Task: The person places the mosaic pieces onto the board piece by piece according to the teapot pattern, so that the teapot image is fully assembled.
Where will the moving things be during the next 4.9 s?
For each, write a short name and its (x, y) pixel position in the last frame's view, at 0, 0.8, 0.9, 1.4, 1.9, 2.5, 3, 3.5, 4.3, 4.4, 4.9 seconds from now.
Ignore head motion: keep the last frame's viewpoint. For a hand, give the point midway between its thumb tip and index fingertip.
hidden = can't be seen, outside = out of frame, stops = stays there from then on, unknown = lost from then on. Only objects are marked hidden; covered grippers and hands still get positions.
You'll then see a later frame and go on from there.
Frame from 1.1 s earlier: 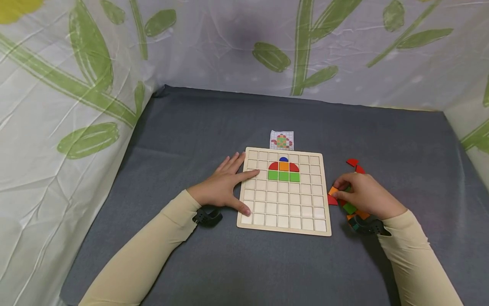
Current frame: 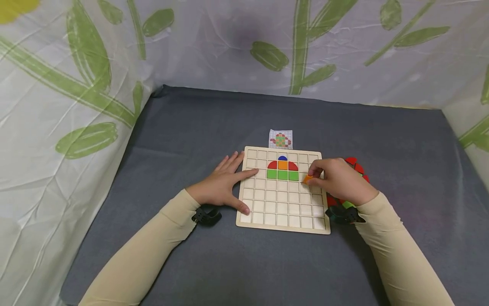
orange square tile: (307, 179) (293, 184) stops
green square tile: hidden hidden hidden hidden hidden hidden hidden (347, 190) (341, 189) (339, 188) (316, 179)
right hand: (301, 181) (287, 183) (287, 184) (287, 186) (294, 187) (316, 184) (331, 186) (337, 190) (332, 189) (331, 189) (310, 180)

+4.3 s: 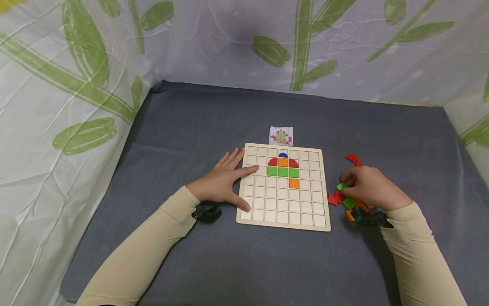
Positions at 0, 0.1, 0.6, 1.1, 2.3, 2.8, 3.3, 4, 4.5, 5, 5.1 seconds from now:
green square tile: (342, 186) (340, 185) (317, 176) (288, 178) (282, 183) stops
orange square tile: hidden hidden hidden hidden (357, 197) (357, 197) (357, 197) (357, 197) (355, 196) (347, 191) (344, 189)
right hand: (333, 187) (331, 186) (311, 177) (284, 178) (277, 183) (286, 182) (315, 180) (341, 191) (344, 197) (337, 192) (336, 191)

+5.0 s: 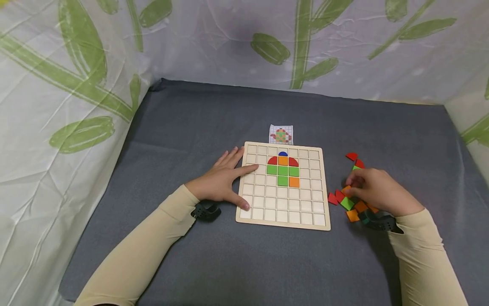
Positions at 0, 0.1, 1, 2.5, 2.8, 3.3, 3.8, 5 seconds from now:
orange square tile: (347, 190) (343, 187) (293, 178) (271, 180) stops
green square tile: (356, 168) (356, 168) (356, 168) (356, 168) (356, 168) (356, 169) (356, 171) (329, 172)
right hand: (337, 191) (335, 189) (291, 179) (271, 183) (289, 175) (323, 168) (344, 168) (323, 173)

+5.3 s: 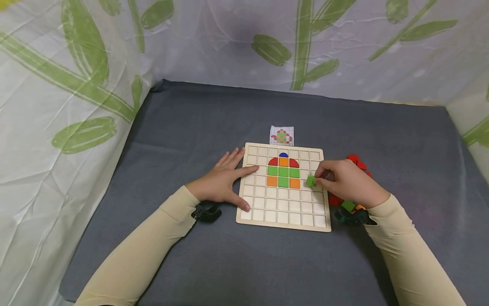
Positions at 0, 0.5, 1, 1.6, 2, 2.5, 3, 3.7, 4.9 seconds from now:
green square tile: (311, 181) (295, 194) stops
orange square tile: (360, 207) (360, 207) (360, 207) (360, 207) (360, 207) (361, 209) (358, 207) (345, 195) (283, 193)
right hand: (308, 182) (292, 194) (291, 195) (308, 187) (332, 188) (348, 205) (348, 209) (336, 198) (279, 194)

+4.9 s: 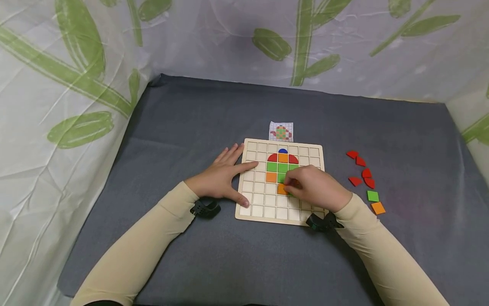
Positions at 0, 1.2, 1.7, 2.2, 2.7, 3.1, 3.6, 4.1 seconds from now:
green square tile: (346, 200) (346, 200) (343, 197) (343, 199) (307, 190) (292, 186) (270, 186) (269, 189)
right hand: (278, 191) (339, 186) (334, 200) (337, 200) (304, 189) (286, 186) (264, 186) (265, 189)

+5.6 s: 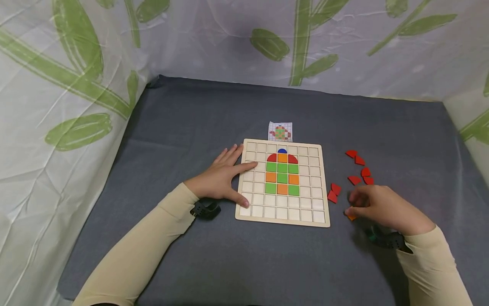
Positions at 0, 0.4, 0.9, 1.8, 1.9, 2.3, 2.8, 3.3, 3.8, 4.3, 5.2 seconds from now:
orange square tile: (351, 216) (347, 213) (325, 200) (293, 202) stops
green square tile: (373, 195) (373, 195) (373, 195) (373, 195) (373, 195) (373, 195) (372, 194) (371, 193) (368, 191) (339, 189) (285, 201)
right hand: (338, 208) (337, 215) (319, 202) (286, 199) (285, 199) (290, 200) (322, 194) (353, 193) (356, 193) (328, 191) (276, 202)

